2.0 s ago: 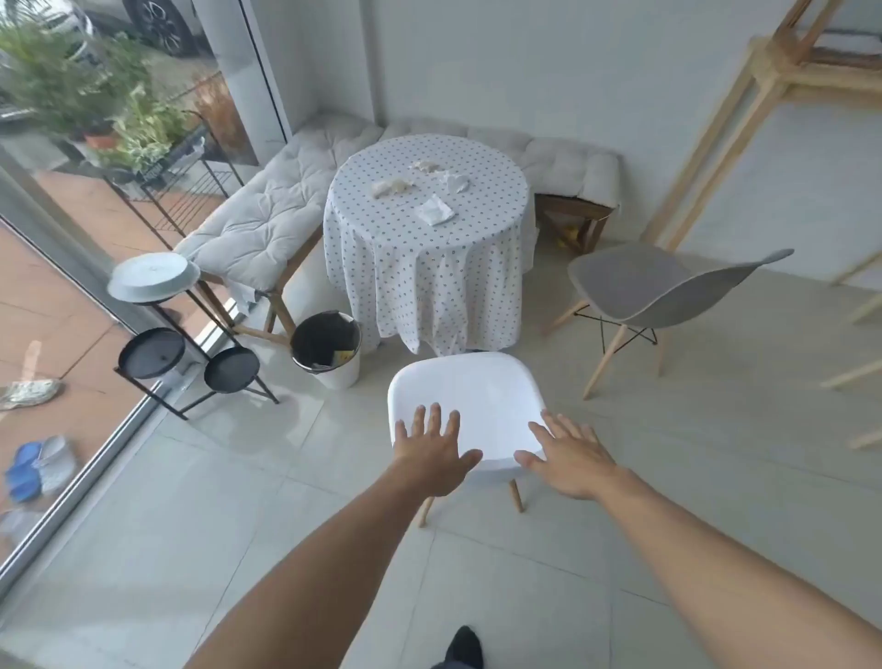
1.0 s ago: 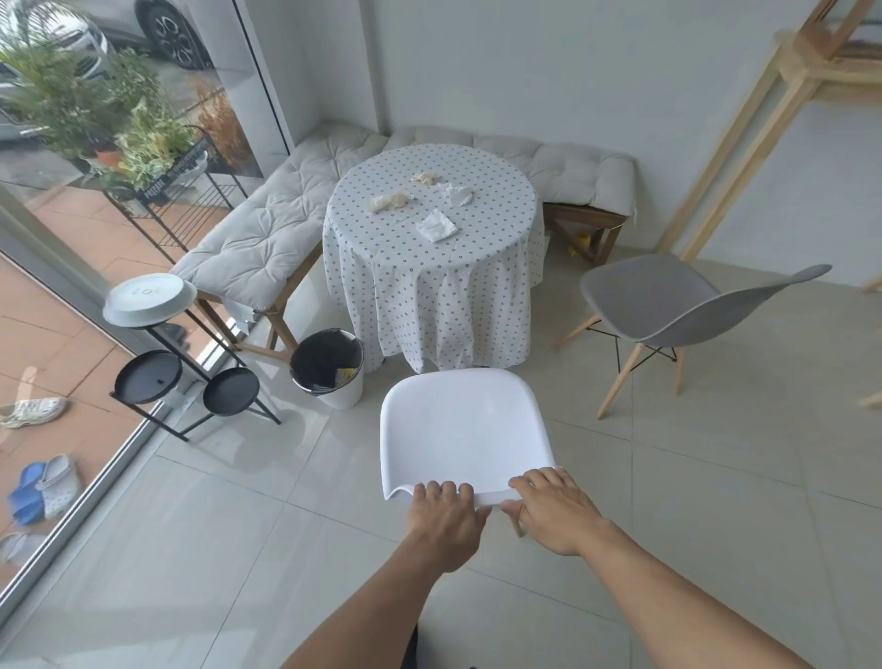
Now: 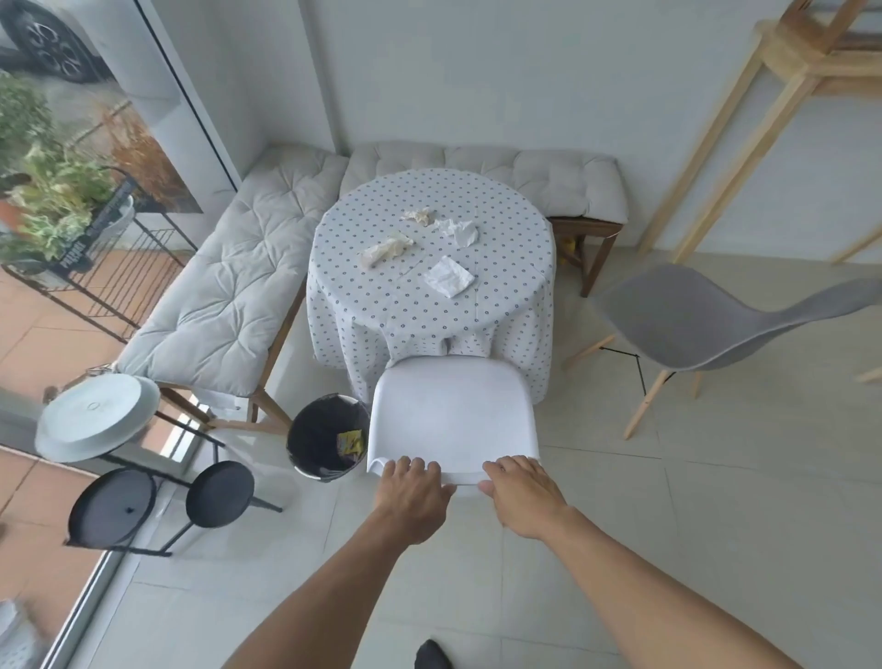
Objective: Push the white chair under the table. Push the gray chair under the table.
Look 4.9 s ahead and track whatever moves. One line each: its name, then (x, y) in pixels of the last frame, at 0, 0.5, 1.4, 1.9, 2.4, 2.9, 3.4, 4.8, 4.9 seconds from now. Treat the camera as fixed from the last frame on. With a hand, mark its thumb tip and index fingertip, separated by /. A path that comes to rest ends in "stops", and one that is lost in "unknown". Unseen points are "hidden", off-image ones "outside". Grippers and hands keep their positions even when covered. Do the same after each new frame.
white plastic chair: (452, 418) (438, 393) (473, 396) stops
gray plastic chair: (696, 320) (696, 320) (696, 320) (696, 320) (696, 320) (695, 313) (700, 313) (579, 267) (571, 266)
left hand: (447, 482)/(425, 481) (420, 433)/(401, 429) (640, 333)/(609, 295) (803, 296)/(770, 261) (827, 292)/(795, 266) (859, 307)/(812, 296) (859, 306)/(827, 319) (690, 218)/(674, 239) (679, 217)/(662, 236)
right hand: (486, 481)/(494, 479) (458, 433)/(468, 439) (694, 338)/(702, 317) (864, 300)/(866, 283) (871, 283)/(867, 273) outside/(843, 297) (881, 289)/(842, 301) (687, 210)/(667, 219) (675, 209)/(654, 218)

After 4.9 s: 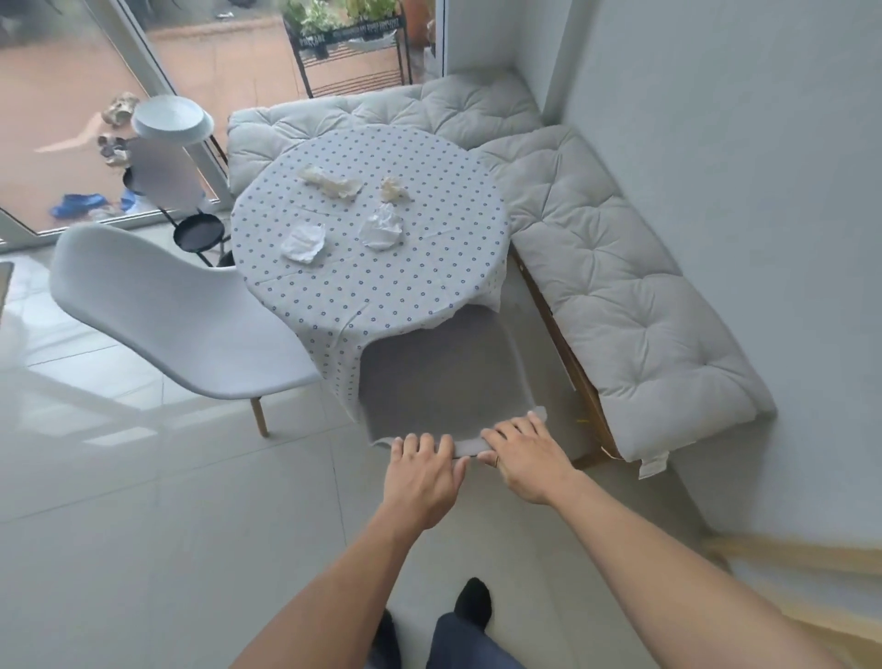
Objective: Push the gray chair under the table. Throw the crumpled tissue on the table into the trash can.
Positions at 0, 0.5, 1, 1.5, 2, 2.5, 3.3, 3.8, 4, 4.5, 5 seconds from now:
flat white tissue: (303, 244) (303, 244) (303, 244) (303, 244) (303, 244) (316, 241) (327, 196) (333, 185) (345, 191) (301, 178) (209, 142)
crumpled white tissue: (382, 229) (382, 229) (382, 229) (382, 229) (382, 229) (378, 223) (374, 210) (382, 175) (386, 184) (357, 172) (271, 150)
long crumpled beige tissue: (331, 182) (331, 182) (331, 182) (331, 182) (331, 182) (331, 182) (331, 182) (328, 181) (335, 190) (298, 176) (206, 141)
small crumpled beige tissue: (393, 190) (393, 190) (393, 190) (393, 190) (393, 190) (393, 190) (393, 190) (393, 185) (393, 198) (365, 188) (285, 168)
left hand: (462, 457)/(439, 449) (443, 423)/(419, 397) (358, 376)/(335, 342) (240, 291)/(227, 254) (262, 244)/(255, 208) (309, 249)/(316, 215) (314, 195)/(324, 192) (348, 185)/(347, 181) (343, 201)/(347, 195) (289, 184)/(292, 182) (204, 153)/(203, 151)
right hand: (483, 450)/(488, 436) (479, 427)/(488, 396) (416, 377)/(434, 342) (308, 291)/(342, 259) (318, 235)/(344, 201) (351, 232)/(363, 209) (375, 210)/(366, 204) (379, 174)/(375, 168) (382, 193)/(381, 190) (356, 175)/(353, 169) (268, 153)/(266, 148)

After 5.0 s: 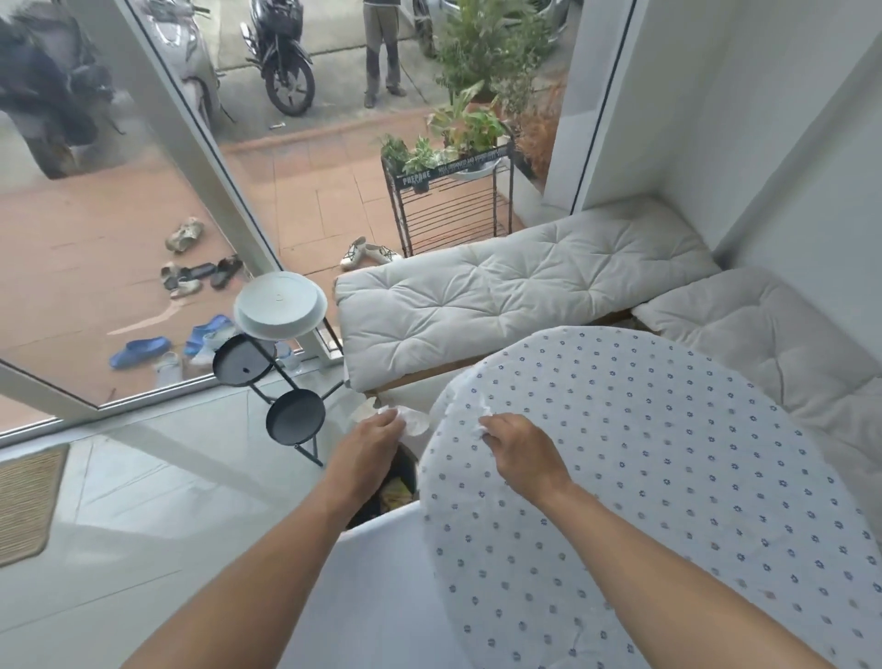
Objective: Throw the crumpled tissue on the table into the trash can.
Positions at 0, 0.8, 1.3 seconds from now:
flat white tissue: (395, 417) (357, 472) (355, 488)
crumpled white tissue: (487, 421) (369, 475) (360, 482)
long crumpled beige tissue: (393, 418) (346, 469) hidden
small crumpled beige tissue: (491, 429) (380, 482) hidden
left hand: (393, 439)/(395, 442) (347, 478)/(355, 465) (353, 491)/(348, 455)
right hand: (491, 436)/(484, 424) (376, 484)/(371, 476) (359, 495)/(379, 464)

